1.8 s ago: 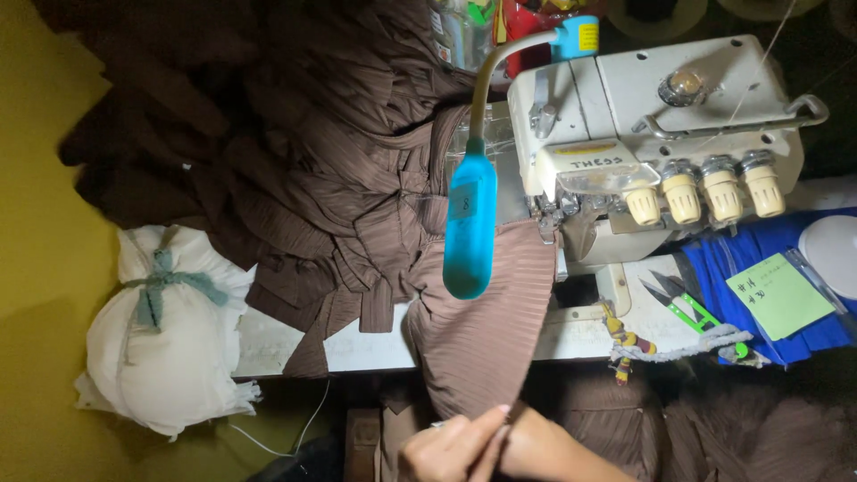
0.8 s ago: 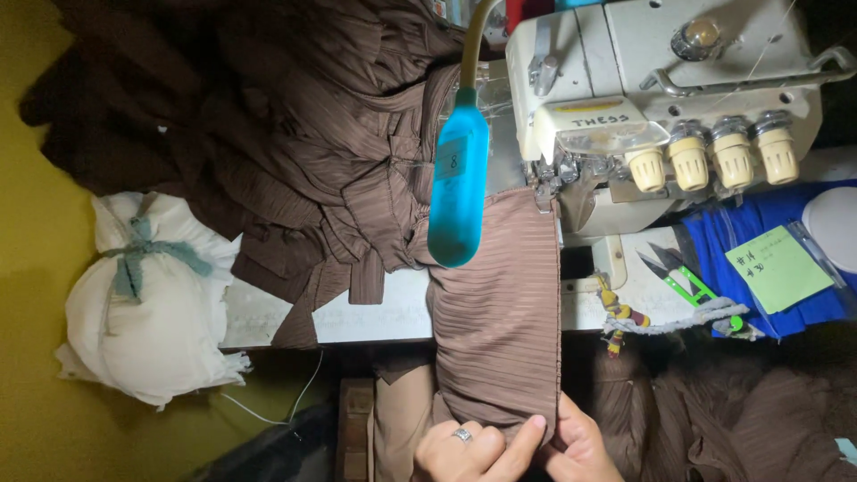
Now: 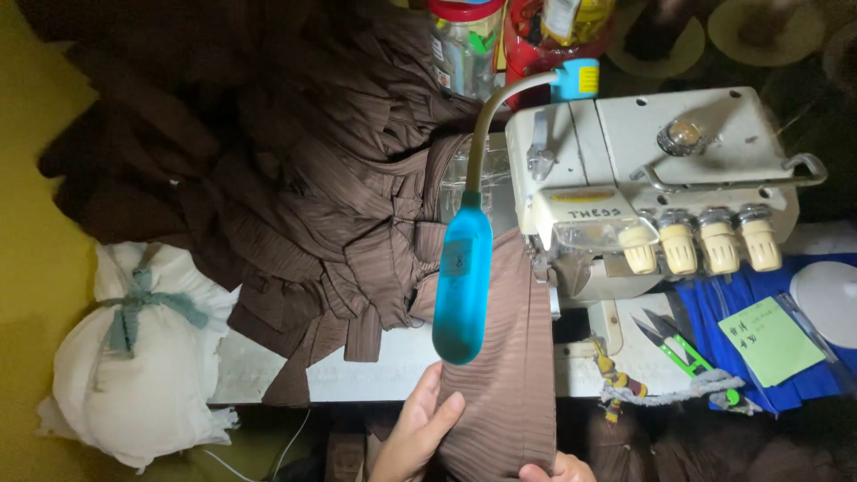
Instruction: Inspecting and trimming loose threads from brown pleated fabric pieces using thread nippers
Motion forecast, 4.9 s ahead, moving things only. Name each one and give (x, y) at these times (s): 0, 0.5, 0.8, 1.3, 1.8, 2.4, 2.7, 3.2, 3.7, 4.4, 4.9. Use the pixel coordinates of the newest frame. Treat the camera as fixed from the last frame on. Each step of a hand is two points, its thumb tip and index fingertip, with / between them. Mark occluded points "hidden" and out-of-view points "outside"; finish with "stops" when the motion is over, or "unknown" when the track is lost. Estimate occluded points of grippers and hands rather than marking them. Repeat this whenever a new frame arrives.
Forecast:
brown ribbed fabric piece: (503, 355) (493, 304) (484, 296) (498, 316) (487, 335) (487, 341) (490, 321) (505, 273) (440, 236) (411, 204) (411, 243)
left hand: (458, 395)/(467, 357) (448, 345)/(420, 309) (416, 262)/(390, 221) (524, 461)/(526, 435) (506, 455)/(513, 451) outside outside (520, 338)/(508, 284) (526, 321)/(523, 290) (503, 239)/(505, 204) (476, 294)/(471, 274)
right hand: (521, 468)/(511, 456) (535, 373)/(513, 350) (533, 331)/(510, 309) (530, 418)/(515, 395) (574, 439)/(526, 415) outside/(536, 450) (546, 480)/(541, 448) (545, 427)/(551, 394) (537, 351)/(543, 316) (548, 329)/(540, 314) (500, 346)/(520, 349)

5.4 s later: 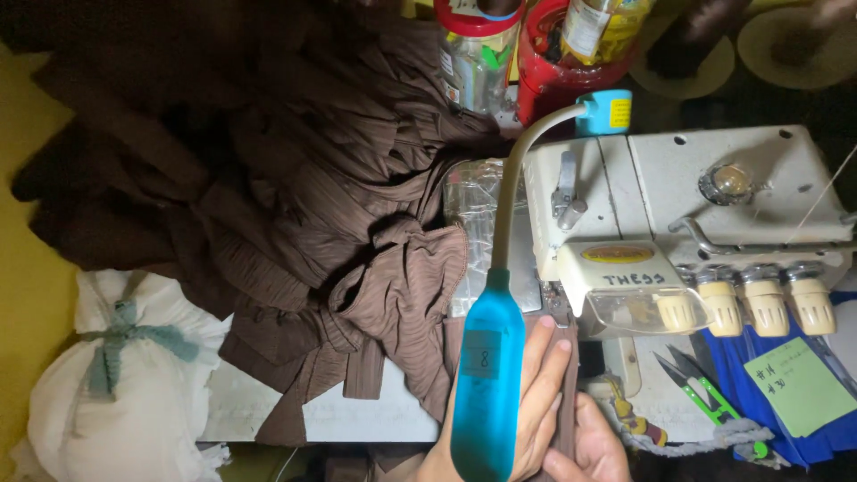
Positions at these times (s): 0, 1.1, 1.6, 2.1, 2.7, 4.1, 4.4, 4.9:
brown ribbed fabric piece: (426, 301) (482, 373) (484, 374) (487, 374) (427, 318) (418, 317) (425, 300) (417, 324)
left hand: (552, 402)/(565, 359) outside outside outside (541, 435)/(500, 432) (487, 364)/(482, 325) (482, 361)/(484, 354) (519, 466)/(494, 419)
right hand: (541, 447)/(542, 382) outside outside outside (519, 440)/(529, 459) (523, 445)/(536, 476) (528, 446)/(547, 470) (534, 417)/(531, 414)

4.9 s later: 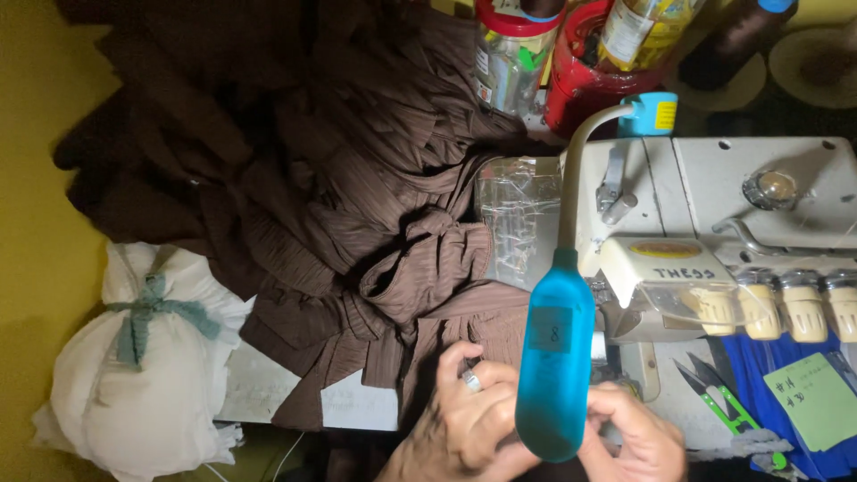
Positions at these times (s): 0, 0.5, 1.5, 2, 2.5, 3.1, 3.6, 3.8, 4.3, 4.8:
brown ribbed fabric piece: (455, 308) (450, 296) (439, 271) (440, 275) (444, 288) (451, 291) (448, 293) (458, 297) (507, 331) (513, 352)
left hand: (558, 448)/(535, 401) (499, 338)/(520, 335) (529, 341)/(532, 315) (539, 329)/(533, 311) (544, 360)/(549, 353) (589, 373)/(595, 344) (577, 370)/(597, 330) (584, 413)/(611, 388) (544, 413)/(576, 391) (573, 458)/(586, 446)
right hand: (567, 406)/(564, 403) (595, 339)/(602, 366) (584, 331)/(574, 339) (592, 361)/(567, 326) (597, 358)/(567, 321) (600, 380)/(611, 346) (571, 399)/(575, 393) (574, 418)/(569, 395) (556, 412)/(544, 375) (563, 454)/(578, 423)

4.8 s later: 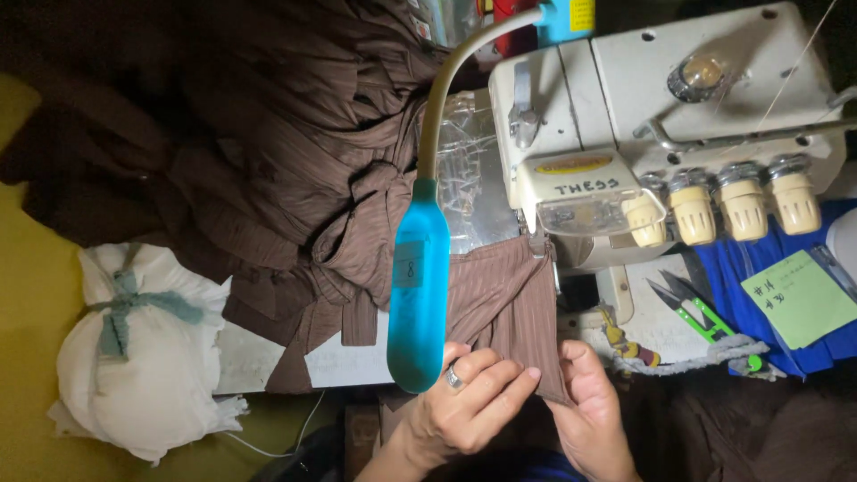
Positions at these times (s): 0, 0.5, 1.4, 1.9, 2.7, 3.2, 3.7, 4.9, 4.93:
brown ribbed fabric piece: (469, 295) (467, 297) (482, 288) (487, 289) (436, 283) (476, 288) (476, 296) (486, 288) (486, 288)
left hand: (515, 387)/(533, 374) (523, 384)/(526, 374) (525, 388)/(523, 386) (537, 381)/(522, 377) (453, 361)/(437, 356) (535, 422)/(505, 417) (478, 410)/(487, 386) (543, 424)/(546, 409) (536, 423)/(542, 405)
right hand: (534, 384)/(546, 354) (540, 400)/(542, 366) (550, 411)/(554, 373) (564, 404)/(552, 377) (558, 381)/(560, 375) (552, 386)/(544, 382) (555, 392)/(555, 384) (557, 409)/(556, 404) (557, 407)/(557, 406)

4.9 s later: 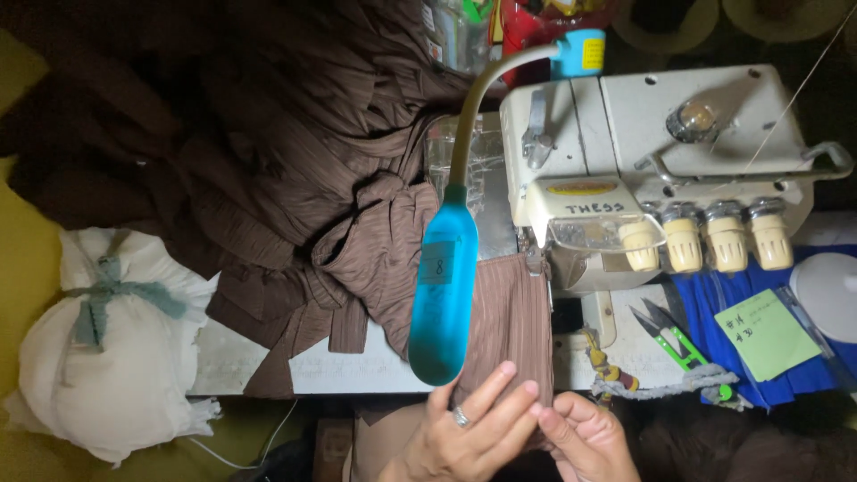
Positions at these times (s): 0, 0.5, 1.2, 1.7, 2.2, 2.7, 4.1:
brown ribbed fabric piece: (482, 297) (466, 265) (414, 232) (401, 234) (407, 267) (403, 263) (407, 201)
left hand: (529, 428)/(535, 411) (517, 369)/(526, 340) (502, 277)/(512, 234) (450, 294)/(490, 253) (515, 345)/(519, 283) (528, 322)/(533, 256) (486, 277)/(498, 254)
right hand: (542, 420)/(542, 418) (543, 348)/(542, 371) (557, 296)/(550, 337) (484, 356)/(487, 315) (573, 409)/(577, 378) (586, 390)/(595, 388) (529, 394)/(526, 390)

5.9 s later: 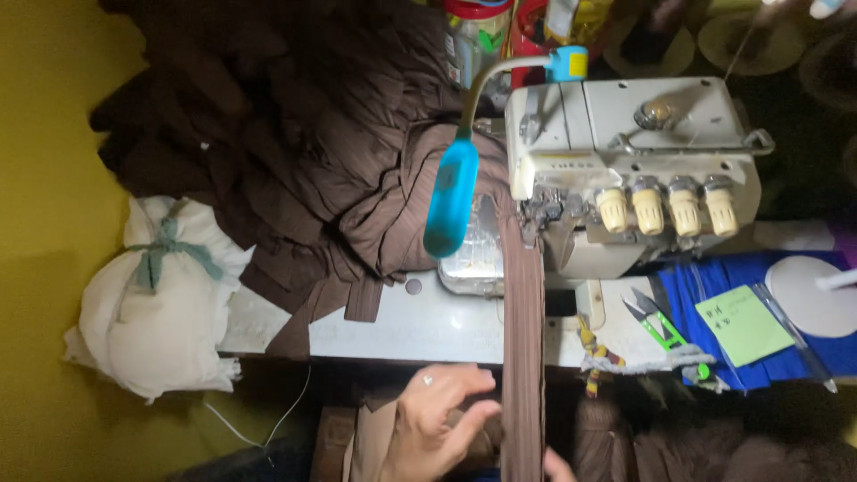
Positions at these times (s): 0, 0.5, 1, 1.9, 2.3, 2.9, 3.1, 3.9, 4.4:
brown ribbed fabric piece: hidden (428, 176) (421, 187) (422, 167) (411, 165) (339, 10) outside hidden hidden
left hand: (499, 404)/(490, 385) (538, 297)/(520, 236) (528, 275)/(500, 170) (510, 263)/(505, 225) (501, 228)/(485, 195) outside outside (553, 435)/(561, 401) (518, 398)/(523, 395)

